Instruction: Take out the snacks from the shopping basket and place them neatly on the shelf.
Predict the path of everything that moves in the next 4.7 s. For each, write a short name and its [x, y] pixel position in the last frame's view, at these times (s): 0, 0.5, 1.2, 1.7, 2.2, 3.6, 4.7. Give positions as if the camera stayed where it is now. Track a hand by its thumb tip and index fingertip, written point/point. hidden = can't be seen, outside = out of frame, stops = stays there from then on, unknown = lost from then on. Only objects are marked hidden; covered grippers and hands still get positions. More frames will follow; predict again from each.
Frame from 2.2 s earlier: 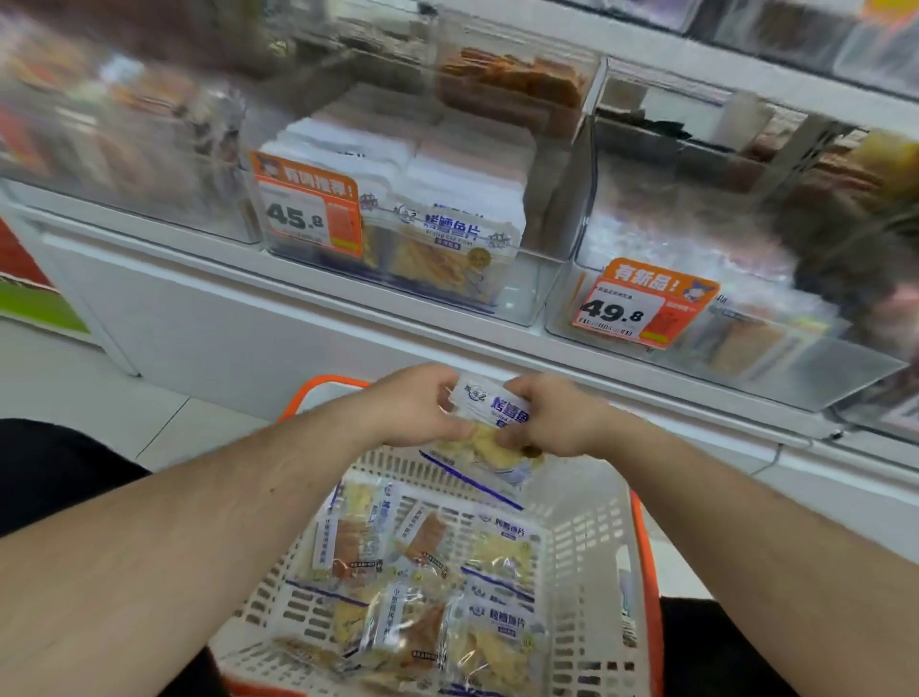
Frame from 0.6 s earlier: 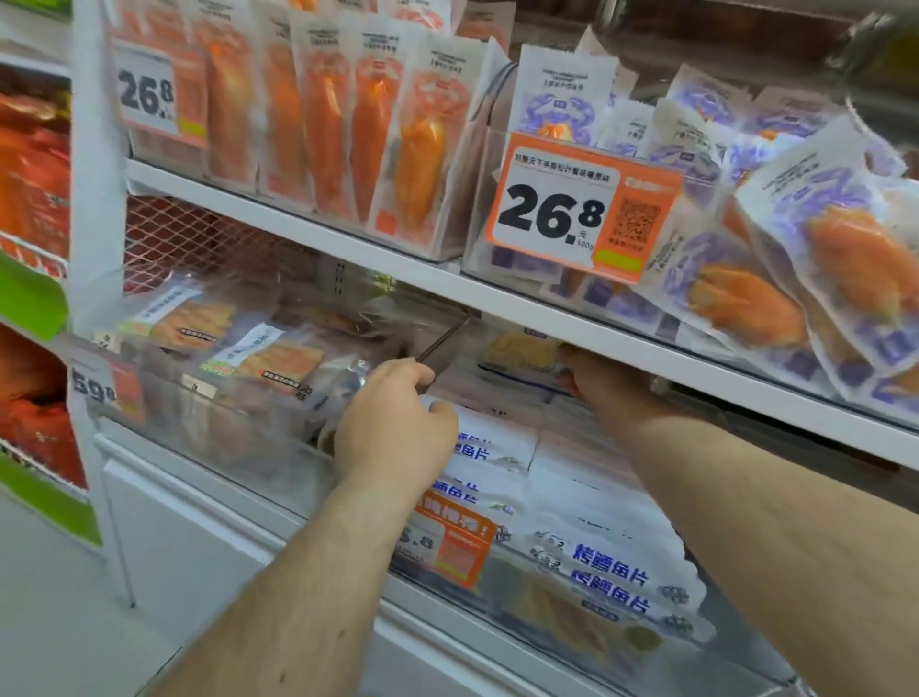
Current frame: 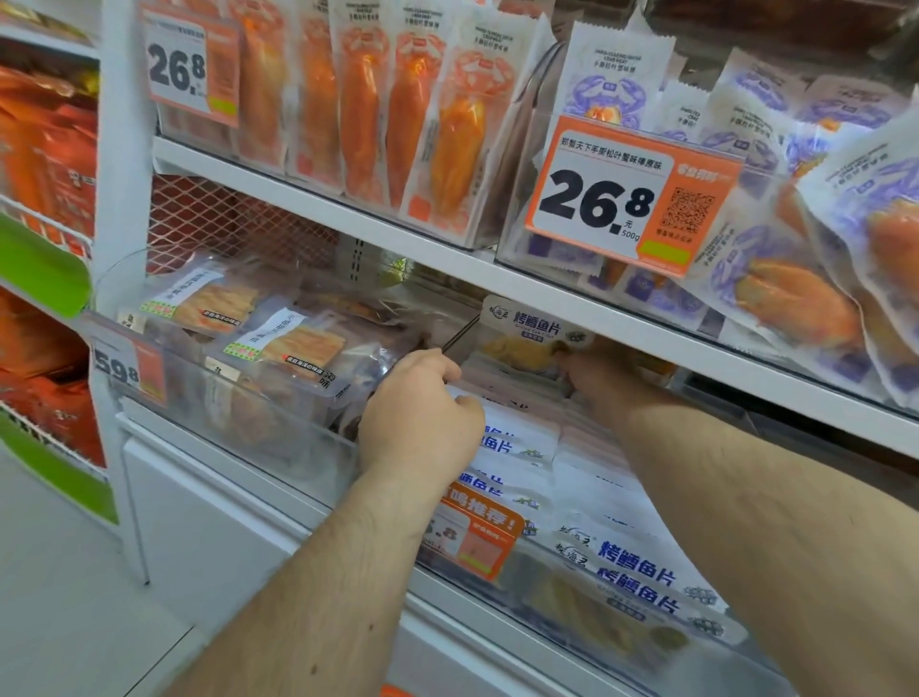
left hand: [457, 386]/[455, 359] [469, 389]/[467, 357] outside outside outside outside outside
right hand: [554, 353]/[564, 366] [572, 352]/[575, 360] [555, 687]/outside outside outside outside outside

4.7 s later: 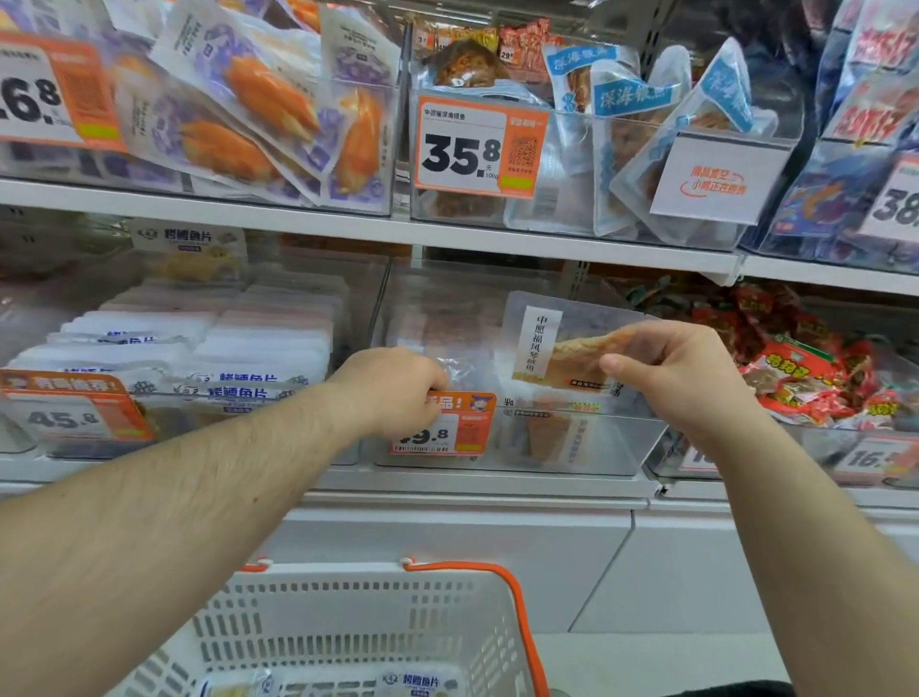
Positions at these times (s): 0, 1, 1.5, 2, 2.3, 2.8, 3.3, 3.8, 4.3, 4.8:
clear brown squid snack packet: [572, 356] [508, 371] [444, 381] [439, 393] [443, 395] [443, 400] hidden hidden hidden hidden
left hand: [437, 399]/[435, 408] [467, 408]/[454, 395] [433, 376]/[439, 371] [404, 379]/[407, 384] [423, 381]/[413, 378] [407, 380]/[403, 384] [311, 505]/[320, 486] outside outside [295, 690]/[304, 666]
right hand: [601, 358]/[595, 353] [517, 370]/[510, 371] [457, 360]/[461, 361] [480, 372]/[483, 393] [482, 381]/[484, 387] [469, 385]/[471, 398] [335, 464]/[331, 473] outside outside outside

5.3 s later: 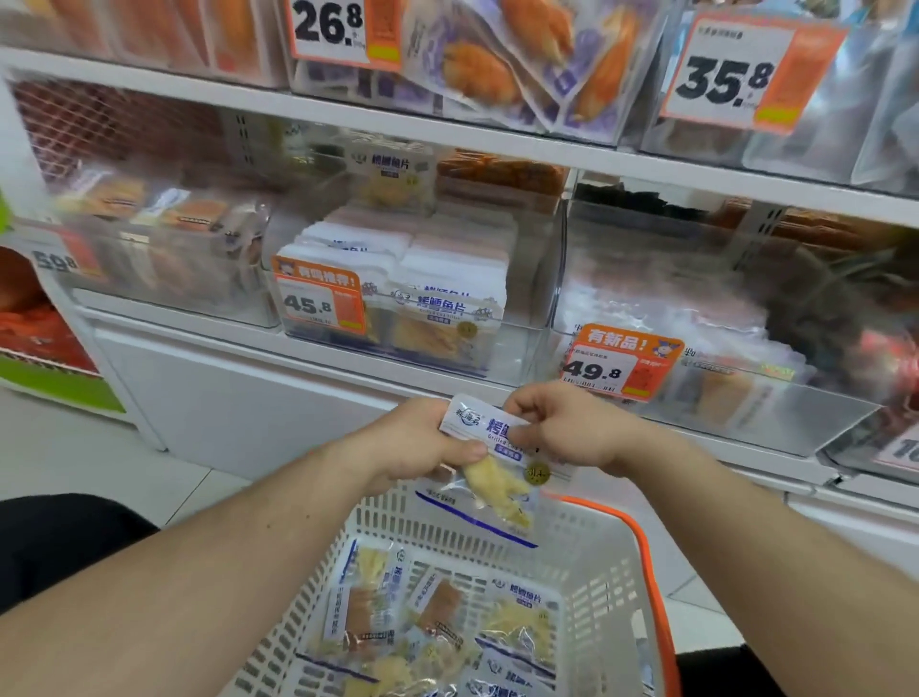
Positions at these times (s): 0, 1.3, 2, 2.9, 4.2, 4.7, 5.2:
white and blue cod fillet packet: [491, 471] [409, 175] [372, 172] [381, 182] stops
clear brown squid snack packet: [359, 618] [359, 618] [359, 618] [359, 618] [359, 618] [359, 618] [382, 590]
left hand: [482, 454]/[491, 442] [319, 220]/[313, 198] [315, 217]/[314, 200] [320, 218]/[317, 200] [391, 534]/[391, 538] [374, 531]/[362, 537] [375, 523]/[368, 529]
right hand: [510, 439]/[504, 440] [440, 185]/[451, 192] [387, 172]/[407, 173] [381, 195]/[428, 197] [438, 542]/[443, 551] [385, 633]/[401, 630] [404, 595]/[408, 591]

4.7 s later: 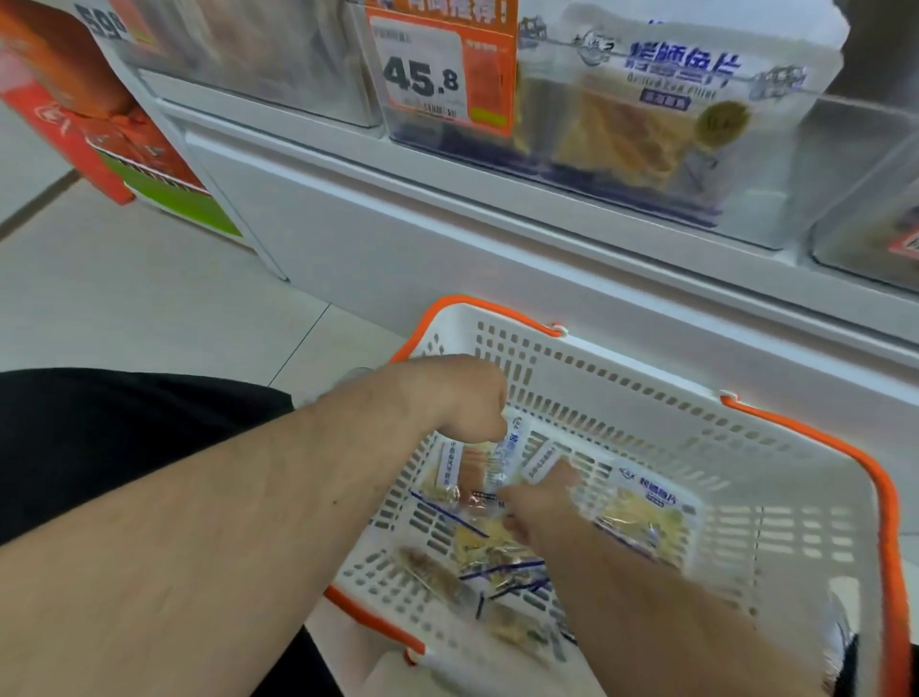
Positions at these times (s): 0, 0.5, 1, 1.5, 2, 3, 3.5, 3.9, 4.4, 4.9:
clear brown squid snack packet: [471, 474] [498, 467] [586, 444] [759, 387] outside hidden outside outside outside outside
left hand: [499, 421]/[483, 423] [501, 414]/[490, 416] [574, 418]/[579, 354] [687, 359]/[689, 343] outside outside outside outside outside outside
right hand: [495, 498]/[512, 500] [520, 474]/[525, 472] [614, 417]/[623, 413] [819, 363]/[828, 346] outside outside outside outside outside outside

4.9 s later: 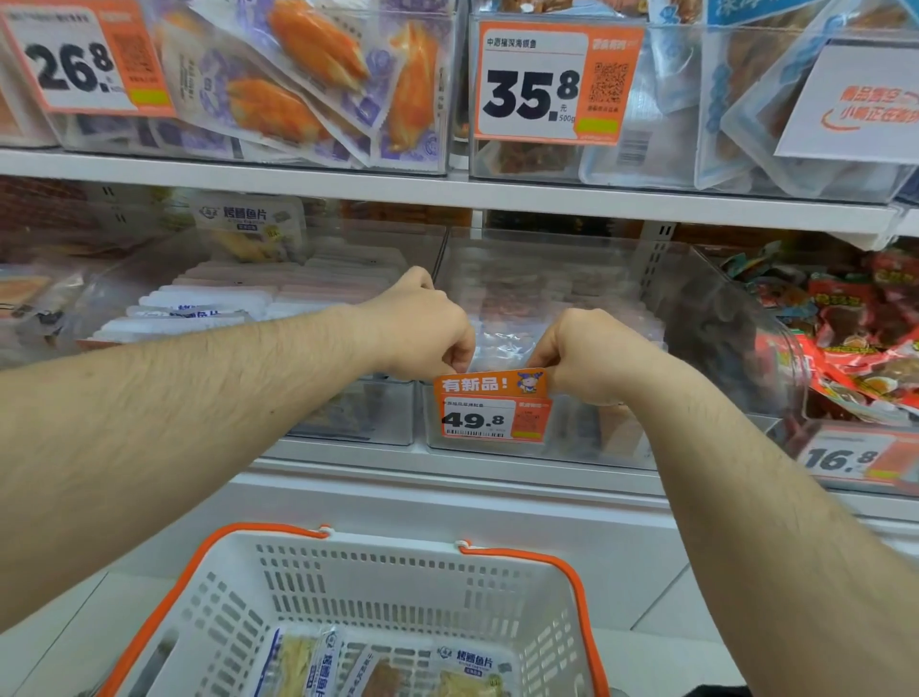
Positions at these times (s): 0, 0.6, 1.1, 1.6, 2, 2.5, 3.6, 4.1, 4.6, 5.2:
white and blue cod fillet packet: outside outside outside outside outside outside [198, 362] [260, 233] [214, 224] [217, 226]
left hand: [460, 363]/[442, 367] [445, 361]/[436, 369] [404, 392]/[430, 363] [323, 668]/[317, 671] outside [334, 682]/[345, 639] [201, 336]/[182, 314] [141, 299]/[139, 271] [129, 290]/[129, 262] [127, 291]/[127, 263]
right hand: [527, 381]/[519, 379] [529, 383]/[522, 384] [447, 349]/[414, 342] [380, 615]/[379, 627] outside [436, 688]/outside [295, 376]/[302, 379] [308, 241]/[316, 245] [272, 214]/[286, 231] [267, 217]/[283, 228]

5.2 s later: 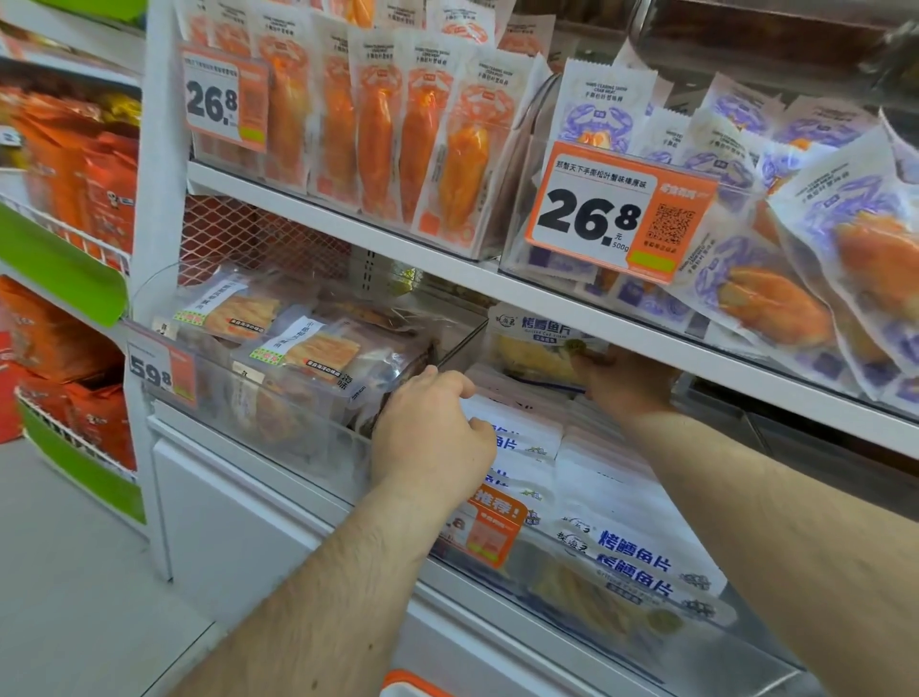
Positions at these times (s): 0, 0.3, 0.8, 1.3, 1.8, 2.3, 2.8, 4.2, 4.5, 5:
left hand: [469, 407]/[467, 371] [469, 407]/[467, 371] [474, 408]/[471, 375] [473, 416]/[473, 380] [510, 614]/[514, 543] outside outside outside outside outside
right hand: [574, 348]/[584, 364] [550, 350]/[567, 358] [541, 359]/[565, 361] [549, 362]/[583, 389] [579, 547]/[585, 576] outside outside outside outside outside

